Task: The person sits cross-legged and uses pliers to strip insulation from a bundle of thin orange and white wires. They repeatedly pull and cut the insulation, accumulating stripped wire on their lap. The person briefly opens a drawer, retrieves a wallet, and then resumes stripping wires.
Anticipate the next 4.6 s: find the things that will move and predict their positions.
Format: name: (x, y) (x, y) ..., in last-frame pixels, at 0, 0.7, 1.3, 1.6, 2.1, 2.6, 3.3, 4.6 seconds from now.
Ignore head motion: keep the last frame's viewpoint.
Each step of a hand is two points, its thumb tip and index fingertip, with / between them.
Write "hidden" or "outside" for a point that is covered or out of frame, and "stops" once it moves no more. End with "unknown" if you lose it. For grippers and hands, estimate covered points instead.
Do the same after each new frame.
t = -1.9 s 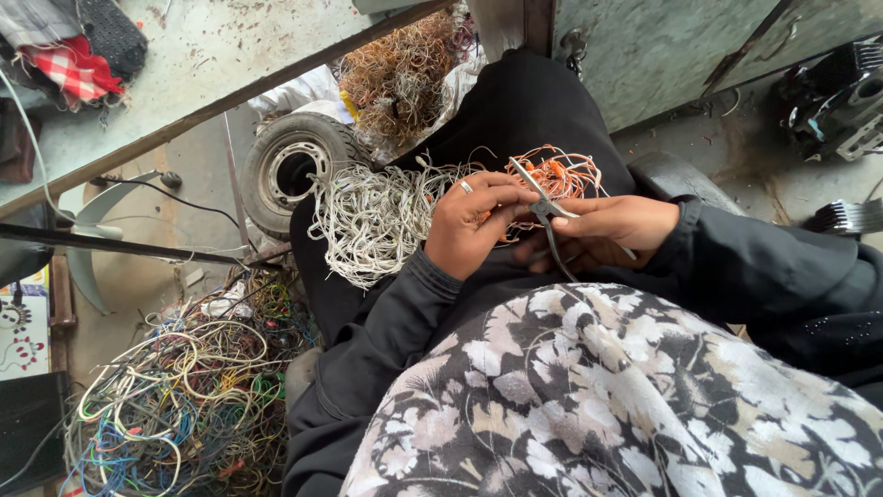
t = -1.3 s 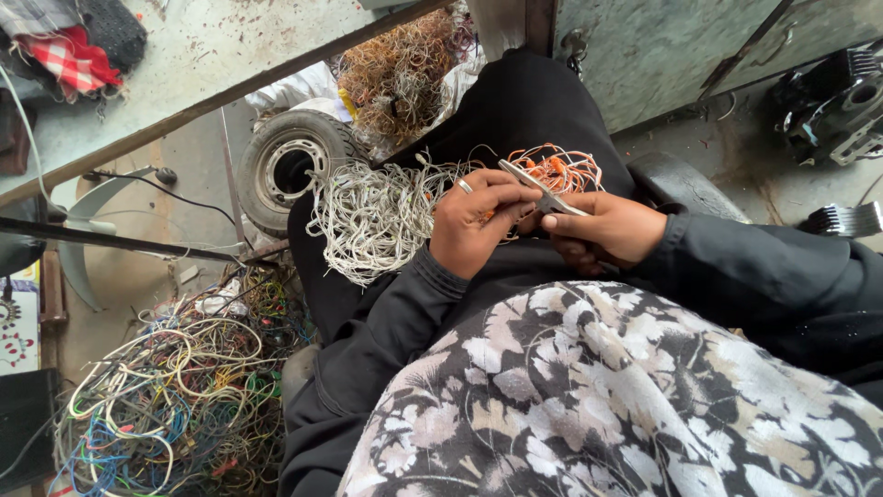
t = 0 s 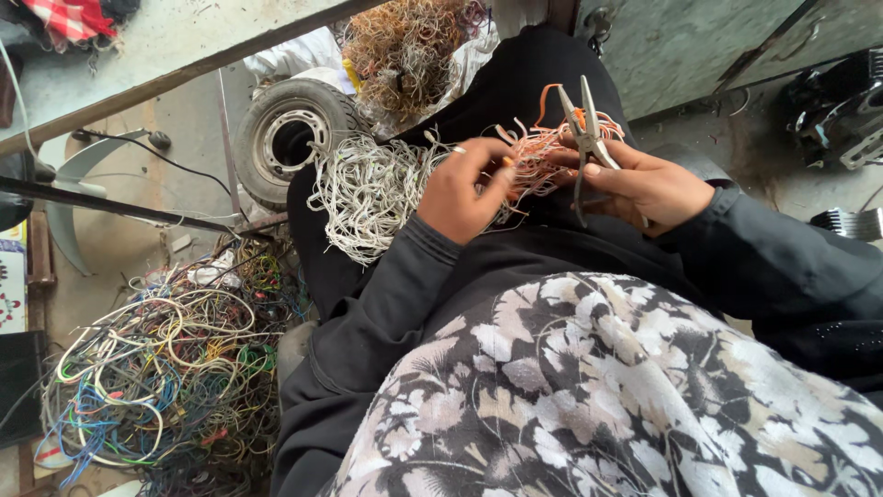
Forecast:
metal needle-nose pliers: (589, 144) (581, 155) (554, 197) (558, 195) (556, 190) (556, 190) (559, 180) (480, 248)
orange and white wire bundle: (541, 160) (529, 170) (561, 161) (564, 160) (565, 159) (567, 159) (558, 156) (462, 210)
left hand: (506, 170)/(507, 159) (490, 159)/(494, 147) (517, 177)/(520, 165) (523, 189)/(536, 177) (530, 189)/(537, 178) (523, 183)/(529, 174) (536, 192)/(539, 174) (549, 300)/(562, 267)
right hand: (591, 168)/(561, 134) (588, 183)/(550, 159) (571, 220)/(527, 206) (574, 213)/(529, 200) (571, 208)/(529, 194) (570, 209)/(526, 195) (554, 202)/(540, 205) (571, 337)/(515, 333)

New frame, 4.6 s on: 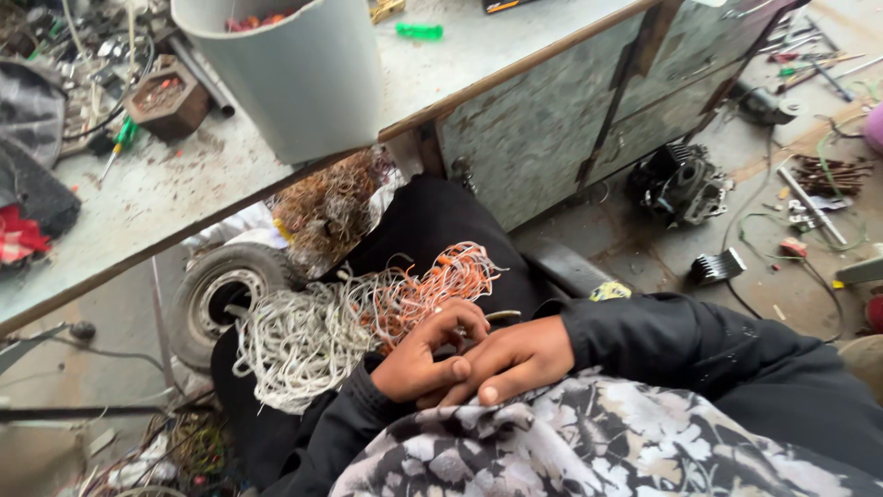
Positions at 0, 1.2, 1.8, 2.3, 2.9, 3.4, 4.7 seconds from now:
grey wooden cabinet door: (535, 124) (535, 124) (535, 124) (535, 124) (535, 132) (575, 129) (605, 132)
left hand: (469, 375)/(480, 343) (442, 391)/(441, 373) (470, 435)/(465, 370) (320, 345)/(334, 325) (325, 335)/(344, 327) (328, 312)/(351, 302) (347, 228)/(345, 212)
right hand: (489, 403)/(448, 412) (462, 344)/(433, 361) (440, 362)/(418, 363) (482, 187)/(491, 170) (473, 181)/(469, 178) (536, 226)/(535, 231) (462, 173)/(464, 155)

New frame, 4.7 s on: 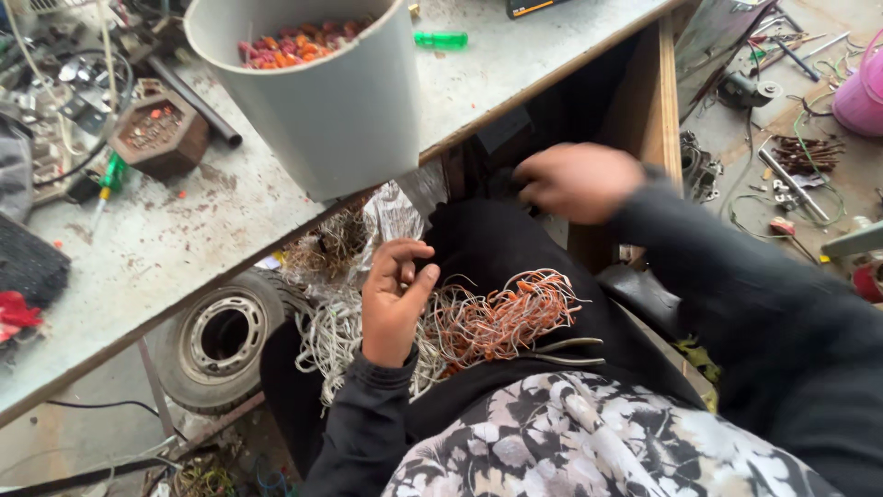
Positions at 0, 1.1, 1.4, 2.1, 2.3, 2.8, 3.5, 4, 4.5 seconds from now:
beige and brown zippered bag: hidden hidden hidden hidden hidden hidden (571, 156) (534, 203) (575, 248)
left hand: (428, 273)/(426, 257) (191, 275)/(238, 237) (191, 256)/(214, 224) (188, 232)/(195, 239) (176, 237)/(191, 249) (196, 234)/(207, 244) (217, 229)/(218, 242) (460, 293)/(423, 229) (512, 322)/(505, 285)
right hand: (532, 198)/(527, 176) (535, 170)/(539, 155) (539, 169)/(542, 157) (457, 134)/(462, 123) (453, 132)/(461, 123) (459, 116)/(469, 114) (570, 142)/(576, 135) (530, 220)/(528, 190) (591, 386)/(594, 341)

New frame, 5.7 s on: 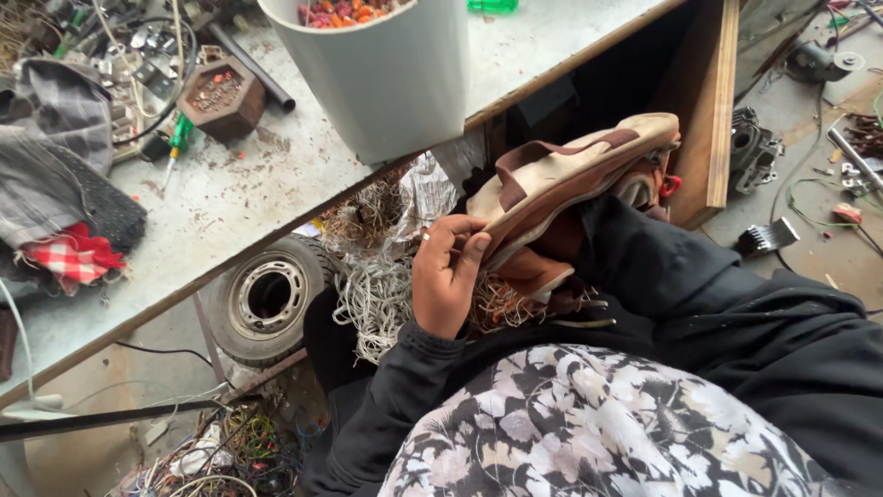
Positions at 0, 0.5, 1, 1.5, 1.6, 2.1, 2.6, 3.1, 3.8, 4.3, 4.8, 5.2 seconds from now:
grey wooden cabinet door: (706, 110) (706, 110) (706, 110) (706, 110) (706, 110) (706, 110) (706, 110) (706, 110) (706, 110) (706, 110) (706, 110) (658, 124)
beige and brown zippered bag: (573, 200) (573, 206) (584, 209) (589, 208) (590, 207) (583, 210) (589, 199) (578, 174) (558, 126) hidden hidden hidden
left hand: (484, 235)/(482, 226) (482, 232)/(479, 224) (471, 222)/(469, 212) (470, 213)/(469, 206) (469, 214)/(469, 207) (452, 211)/(451, 202) (448, 213)/(449, 206) (492, 240)/(485, 212) (463, 255)/(463, 247) (457, 267)/(457, 260) (445, 266)/(447, 261) (444, 262)/(443, 248)
right hand: (501, 216)/(496, 206) (498, 231)/(485, 218) (569, 229)/(551, 208) (593, 211)/(570, 196) (599, 208)/(575, 197) (657, 227)/(620, 218) (658, 302)/(681, 208) (627, 113)/(610, 94) (584, 104)/(598, 84) (503, 87)/(505, 77) (571, 130)/(563, 131) (679, 172)/(679, 174)

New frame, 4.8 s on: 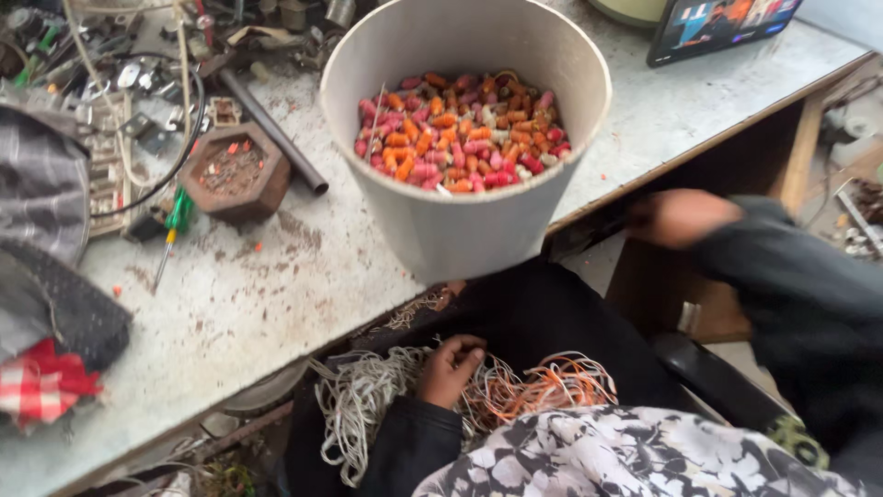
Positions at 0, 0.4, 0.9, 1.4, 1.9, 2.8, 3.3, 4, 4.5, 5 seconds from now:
orange and white wire bundle: (541, 389) (541, 389) (536, 411) (542, 414) (537, 415) (566, 427) (638, 438) stops
grey wooden cabinet door: (717, 262) (741, 233) (744, 228) (710, 213) (672, 190) stops
left hand: (481, 353)/(481, 344) (487, 363)/(486, 344) (543, 435)/(536, 395) (551, 442)/(542, 409) (531, 434)/(522, 400) (548, 439)/(530, 392) outside/(624, 490) outside outside outside
right hand: (642, 223)/(628, 215) (751, 283)/(746, 279) (737, 272)/(728, 267) (676, 247)/(678, 233) (781, 189)/(767, 167) (842, 155)/(804, 146) outside outside outside outside

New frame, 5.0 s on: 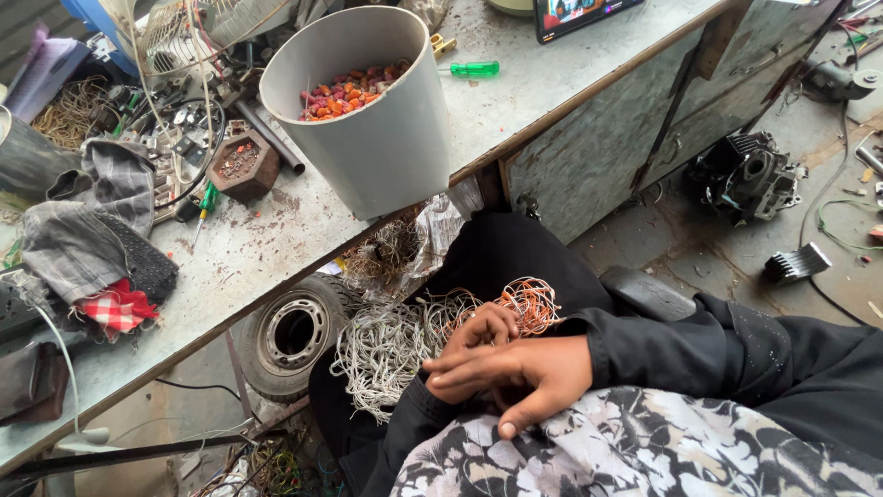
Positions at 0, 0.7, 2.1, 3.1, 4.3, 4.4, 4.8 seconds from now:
left hand: (514, 369)/(494, 349) (497, 383)/(502, 361) (556, 477)/(593, 456) (514, 368)/(525, 348) (379, 362)/(378, 345) (364, 367)/(362, 355) (361, 378)/(361, 364)
right hand: (506, 437)/(442, 388) (510, 390)/(459, 344) (493, 233)/(483, 215) (515, 235)/(506, 219) (529, 209)/(523, 184) (549, 201)/(544, 164) (526, 208)/(524, 171)

